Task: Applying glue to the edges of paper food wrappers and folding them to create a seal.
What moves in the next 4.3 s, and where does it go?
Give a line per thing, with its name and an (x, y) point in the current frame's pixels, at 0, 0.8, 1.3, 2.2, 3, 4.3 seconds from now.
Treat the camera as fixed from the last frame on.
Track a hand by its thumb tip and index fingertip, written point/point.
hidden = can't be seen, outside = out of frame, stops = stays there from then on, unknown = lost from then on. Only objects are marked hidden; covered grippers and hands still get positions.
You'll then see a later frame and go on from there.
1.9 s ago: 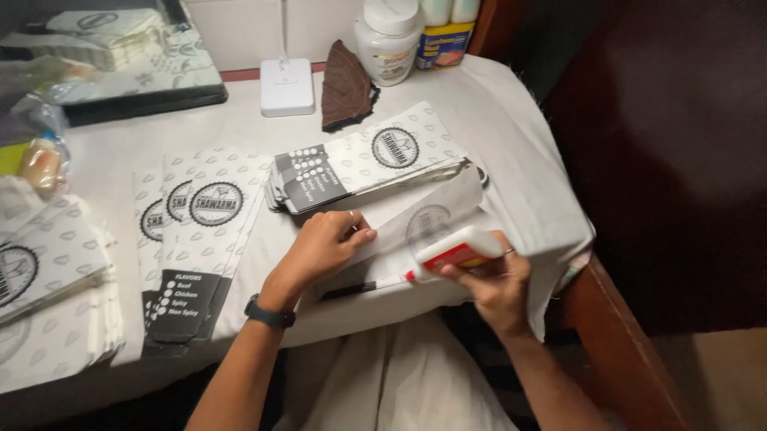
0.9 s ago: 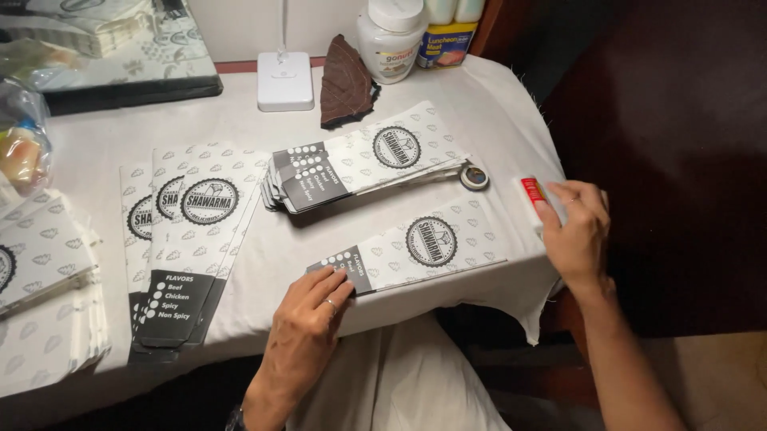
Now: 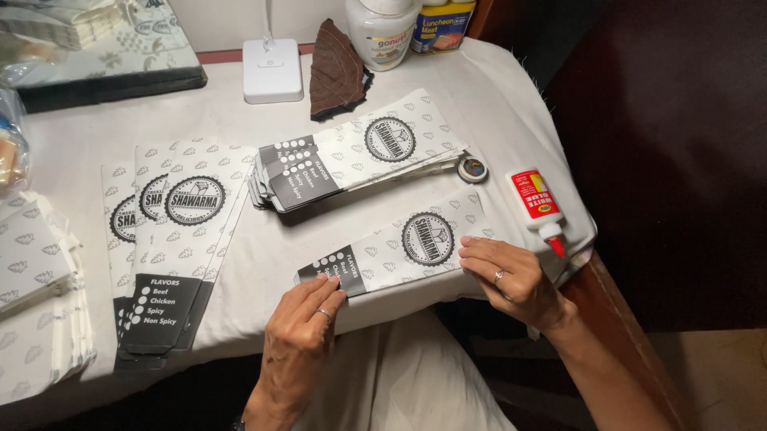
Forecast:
left hand: (333, 299)/(341, 292) (320, 305)/(343, 293) (329, 315)/(361, 293) (321, 324)/(356, 295) (328, 297)/(297, 265) (358, 284)/(372, 298)
right hand: (470, 263)/(462, 259) (471, 265)/(462, 264) (435, 268)/(444, 270) (412, 253)/(402, 234) (425, 275)/(443, 198) (377, 179)/(373, 171)

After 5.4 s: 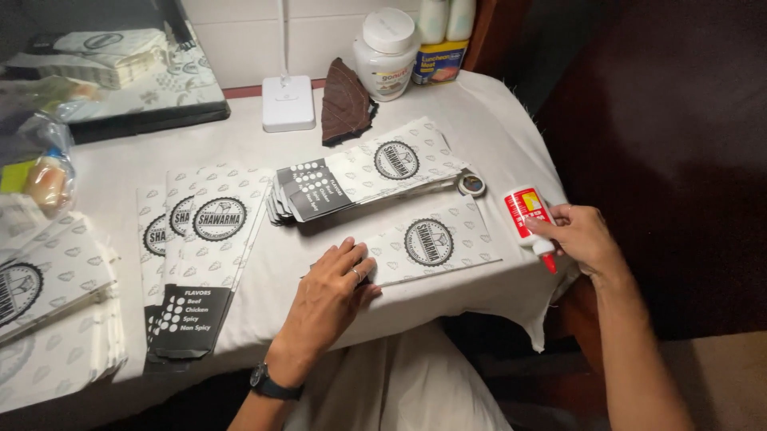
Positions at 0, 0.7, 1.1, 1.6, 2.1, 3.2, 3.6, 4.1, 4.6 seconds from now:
white glue bottle with red nozzle: (531, 221) (499, 241) (549, 232) (472, 248) (369, 270) (534, 218) stops
printed paper shawarma wrapper: (403, 250) (404, 244) (399, 242) (399, 236) (404, 231) (402, 249) stops
left hand: (377, 285)/(369, 273) (356, 249)/(352, 249) (352, 243)/(349, 251) (354, 239)/(351, 248) (353, 238)/(352, 247) (343, 291)/(356, 284) (347, 289)/(356, 285) (348, 292)/(361, 288) (343, 300)/(364, 283)
right hand: (526, 224)/(533, 220) (482, 259)/(502, 236) (537, 246)/(564, 225) (462, 270)/(483, 244) (359, 289)/(378, 262) (480, 262)/(462, 258) (474, 259)/(464, 258) (419, 301)/(405, 274) (456, 254)/(457, 253)

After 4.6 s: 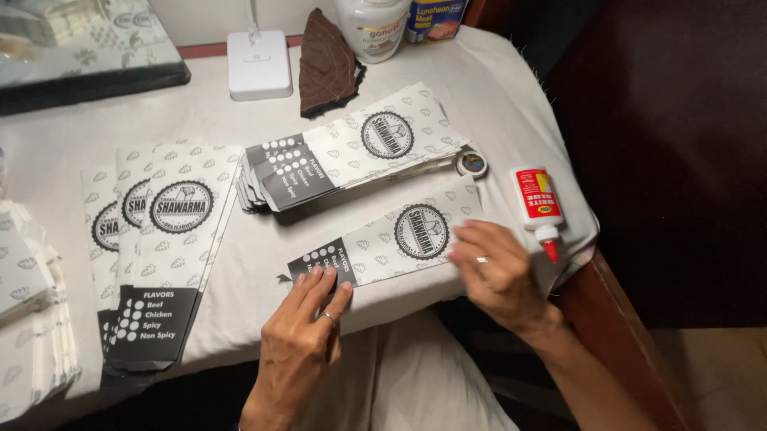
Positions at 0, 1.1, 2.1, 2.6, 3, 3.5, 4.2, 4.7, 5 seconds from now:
white glue bottle with red nozzle: (539, 205) (539, 205) (539, 205) (539, 205) (539, 205) (539, 205) (539, 205) (537, 202) (559, 196)
printed paper shawarma wrapper: (393, 244) (390, 248) (395, 245) (387, 266) (390, 260) (381, 267) (175, 242) stops
printed paper shawarma wrapper: (358, 150) (358, 150) (358, 150) (357, 155) (363, 150) (366, 151) (390, 250) (395, 247) (398, 245)
left hand: (326, 303)/(348, 285) (360, 268)/(328, 241) (400, 306)/(375, 244) (359, 310)/(368, 296) (353, 310)/(367, 310) (358, 316)/(365, 310) (136, 268)/(134, 247) (369, 280)/(367, 283) (375, 276)/(375, 273)
right hand: (452, 250)/(454, 249) (436, 261)/(442, 202) (416, 182)/(420, 171) (377, 186)/(379, 178) (388, 171)/(381, 164) (386, 173)/(389, 166) (457, 240)/(453, 235) (522, 202)/(548, 188) (561, 193)/(575, 189)

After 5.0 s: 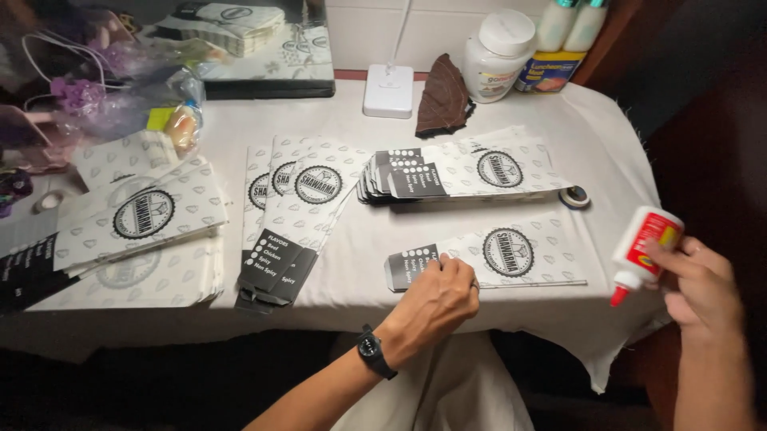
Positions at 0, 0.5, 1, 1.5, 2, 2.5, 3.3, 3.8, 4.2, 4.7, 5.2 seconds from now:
white glue bottle with red nozzle: (645, 249) (680, 278) (664, 284) (661, 286) (658, 287) (662, 289) (658, 294) (665, 295) (667, 298) (663, 304) (662, 304)
left hand: (456, 279)/(455, 276) (472, 281)/(466, 261) (478, 280)/(470, 258) (472, 275)/(469, 256) (473, 277)/(468, 257) (475, 278)/(469, 257) (475, 278)/(470, 257) (472, 277)/(470, 257) (473, 278)/(471, 257) (472, 277)/(471, 256) (470, 272)/(466, 254)
right hand: (648, 246)/(663, 245) (697, 275)/(700, 256) (687, 279)/(676, 273) (677, 286)/(673, 277) (677, 287)/(669, 275) (680, 289)/(674, 285) (674, 296)/(661, 289) (686, 295)/(666, 288) (688, 299)/(674, 293) (688, 298)/(659, 294) (687, 303)/(678, 295)

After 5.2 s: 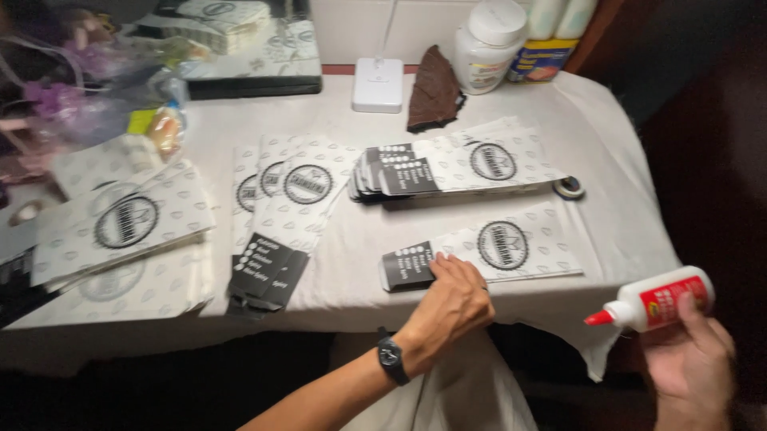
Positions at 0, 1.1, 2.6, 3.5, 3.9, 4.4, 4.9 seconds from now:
white glue bottle with red nozzle: (659, 299) (641, 267) (623, 247) stops
left hand: (463, 274)/(459, 256) (443, 242)/(440, 245) (425, 287)/(425, 278) (411, 289)/(421, 288) (410, 289)/(420, 289) (411, 304)/(430, 288) (411, 300)/(433, 287)
right hand: (684, 298)/(675, 289) (635, 267)/(676, 264) (628, 232)/(646, 210) (553, 273)/(539, 269) (557, 273)/(537, 271) (458, 320)/(455, 278) (489, 262)/(487, 255)

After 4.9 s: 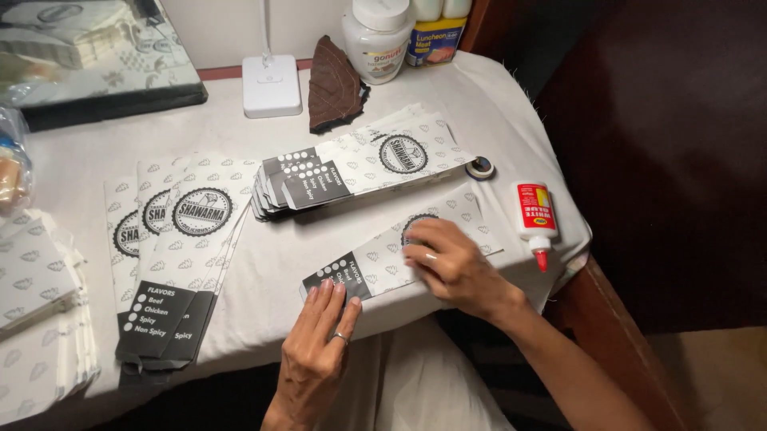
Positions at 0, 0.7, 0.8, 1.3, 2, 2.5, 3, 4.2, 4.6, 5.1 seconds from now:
white glue bottle with red nozzle: (536, 217) (536, 217) (536, 217) (536, 217) (536, 217) (534, 215) (546, 223) (379, 278) (439, 237) (520, 203)
printed paper shawarma wrapper: (395, 253) (401, 257) (394, 258) (397, 256) (237, 249) (181, 259) stops
printed paper shawarma wrapper: (374, 165) (374, 165) (374, 165) (374, 165) (398, 220) (387, 257) (394, 250) (384, 234) (384, 249) (385, 256)
left hand: (336, 317)/(356, 299) (407, 266)/(376, 240) (366, 285)/(331, 255) (412, 310)/(380, 252) (204, 292)/(205, 289) (332, 293)/(321, 270) (350, 275)/(353, 288) (338, 242)/(334, 250) (351, 272)/(349, 261) (326, 312)/(339, 293)
right hand: (410, 260)/(407, 253) (421, 278)/(424, 214) (422, 276)/(438, 205) (421, 195)/(451, 200) (444, 227)/(415, 220) (517, 213)/(556, 186) (548, 232)/(571, 221) (383, 291)/(401, 266) (447, 242)/(459, 226) (498, 241)/(485, 237)

